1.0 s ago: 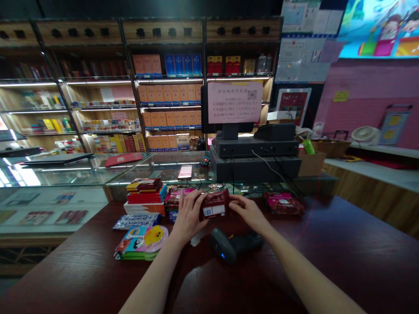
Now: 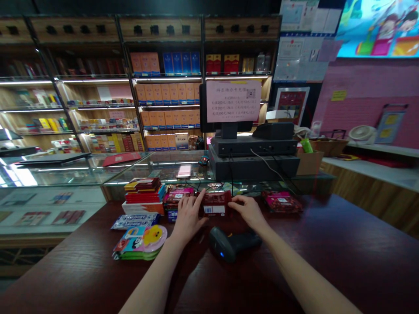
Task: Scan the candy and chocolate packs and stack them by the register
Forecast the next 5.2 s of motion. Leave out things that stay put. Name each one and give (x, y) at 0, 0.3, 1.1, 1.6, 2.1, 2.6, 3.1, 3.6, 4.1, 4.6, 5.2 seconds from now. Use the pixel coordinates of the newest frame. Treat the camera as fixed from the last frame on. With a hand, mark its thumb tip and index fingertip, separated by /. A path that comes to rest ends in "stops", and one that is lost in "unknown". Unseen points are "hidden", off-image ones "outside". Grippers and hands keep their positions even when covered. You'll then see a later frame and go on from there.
pink and brown chocolate pack: (214, 203) (215, 199) (216, 202) (224, 199) (250, 195) (277, 190) (281, 191) (282, 195) stops
left hand: (204, 214)/(204, 189) (196, 206)/(204, 190) (197, 204)/(202, 205) (204, 201)/(208, 203) (230, 195)/(234, 197) (251, 196)/(267, 192) (258, 203)/(271, 189) (264, 205)/(273, 191) (264, 207)/(271, 192) (262, 208)/(269, 193) (248, 203)/(260, 191)
right hand: (229, 203)/(229, 205) (231, 199)/(230, 201) (230, 218)/(229, 198) (240, 211)/(239, 193) (266, 206)/(265, 188) (291, 202)/(291, 185) (295, 202)/(291, 187) (294, 204)/(288, 190) (294, 204)/(288, 191) (293, 204)/(290, 192) (293, 202)/(287, 189)

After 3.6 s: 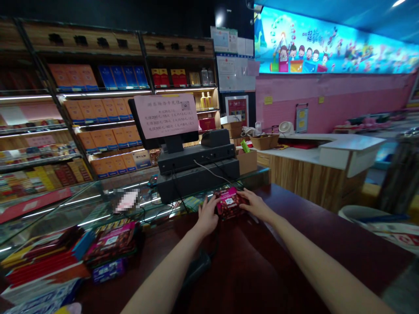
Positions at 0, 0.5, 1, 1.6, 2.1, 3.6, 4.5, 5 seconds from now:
pink and brown chocolate pack: (111, 241) (111, 241) (111, 241) (111, 241) (111, 241) (117, 242) (124, 243) (143, 231)
left hand: (213, 218)/(221, 199) (214, 220)/(220, 200) (213, 221)/(219, 201) (196, 222)/(207, 204) (158, 233)/(172, 217) (76, 276)/(95, 252) (89, 267)/(102, 251) (114, 245)/(122, 234)
right hand: (241, 206)/(235, 193) (241, 206)/(236, 194) (241, 206)/(238, 194) (238, 205)/(234, 193) (206, 219)/(200, 206) (130, 253)/(125, 240) (134, 251)/(127, 240) (155, 233)/(151, 232)

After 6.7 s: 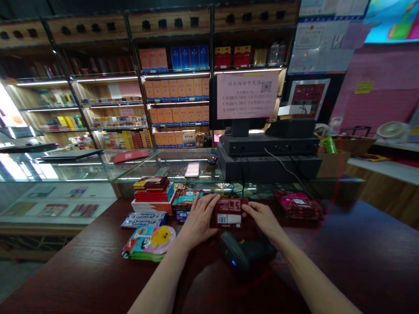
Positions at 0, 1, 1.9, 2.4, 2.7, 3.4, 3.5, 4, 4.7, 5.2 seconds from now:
black handheld barcode scanner: (245, 251) (244, 249) (249, 232) (249, 237) (249, 237) (248, 246) (247, 248) (246, 244) stops
pink and brown chocolate pack: (229, 213) (214, 200) (212, 200) (212, 198) (212, 199) (213, 199) (213, 199) (220, 202) (233, 211) (235, 211)
left hand: (216, 226)/(220, 197) (205, 214)/(205, 191) (203, 214)/(205, 191) (202, 213)/(204, 190) (203, 212)/(204, 190) (202, 213)/(205, 190) (203, 213)/(205, 190) (208, 214)/(211, 193) (218, 220)/(227, 201) (219, 217)/(228, 198)
right hand: (242, 204)/(244, 215) (259, 261)/(243, 226) (258, 246)/(245, 219) (260, 253)/(246, 231) (259, 254)/(247, 232) (262, 260)/(244, 233) (262, 262)/(243, 235) (257, 230)/(248, 216) (250, 212)/(249, 210) (251, 212)/(259, 215)

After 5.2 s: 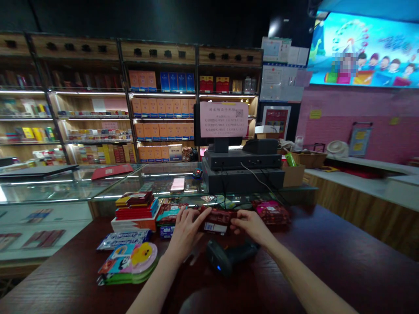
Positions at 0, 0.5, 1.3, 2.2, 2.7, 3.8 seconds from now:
pink and brown chocolate pack: (217, 221) (224, 211) (244, 206) (266, 203) (273, 202) (273, 206)
left hand: (202, 228)/(210, 209) (206, 225)/(213, 200) (233, 219)/(227, 198) (254, 220)/(256, 197) (262, 217)/(263, 195) (267, 224)/(260, 199)
right hand: (230, 220)/(237, 223) (237, 213)/(240, 216) (263, 208)/(257, 207) (282, 215)/(279, 205) (288, 211)/(282, 202) (285, 214)/(280, 205)

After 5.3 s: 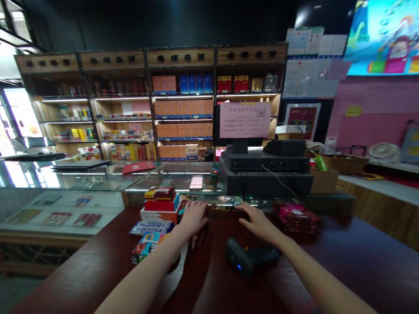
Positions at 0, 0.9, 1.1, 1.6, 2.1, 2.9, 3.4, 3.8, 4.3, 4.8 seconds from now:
teal and brown chocolate pack: (183, 207) (197, 209) (196, 210) (199, 207) (204, 212) (207, 212) (218, 201) (230, 203) (237, 209) (237, 213)
left hand: (206, 219)/(209, 205) (184, 212)/(192, 207) (184, 212)/(190, 207) (185, 213)/(192, 209) (200, 214)/(193, 202) (199, 214)/(198, 210) (210, 212)/(209, 195) (219, 218)/(222, 197) (224, 220)/(227, 203) (226, 224)/(227, 206)
right hand: (241, 220)/(235, 208) (205, 213)/(203, 208) (205, 213)/(202, 210) (205, 209)/(202, 207) (217, 214)/(212, 212) (219, 218)/(213, 213) (236, 215)/(230, 199) (251, 222)/(245, 202) (260, 219)/(254, 205) (260, 221)/(253, 209)

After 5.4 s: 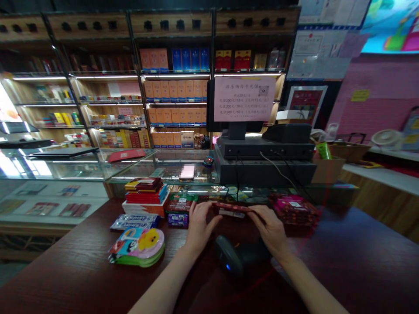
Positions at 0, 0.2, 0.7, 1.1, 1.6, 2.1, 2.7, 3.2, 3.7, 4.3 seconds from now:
black handheld barcode scanner: (240, 256) (240, 256) (240, 256) (240, 256) (240, 256) (239, 254) (235, 237) (241, 224) (241, 225) (234, 248)
teal and brown chocolate pack: (231, 210) (232, 211) (231, 216) (229, 218) (222, 211) (205, 201) stops
left hand: (217, 215)/(216, 205) (219, 219)/(213, 196) (219, 225)/(221, 196) (216, 226)/(221, 199) (209, 221)/(212, 196) (195, 212)/(195, 189) stops
right hand: (250, 214)/(246, 212) (251, 209)/(250, 214) (248, 208)/(248, 217) (245, 210)/(243, 214) (247, 212)/(243, 206) (255, 267)/(237, 233) (247, 249)/(235, 229) (249, 239)/(241, 220) (250, 240)/(242, 221) (249, 266)/(233, 233)

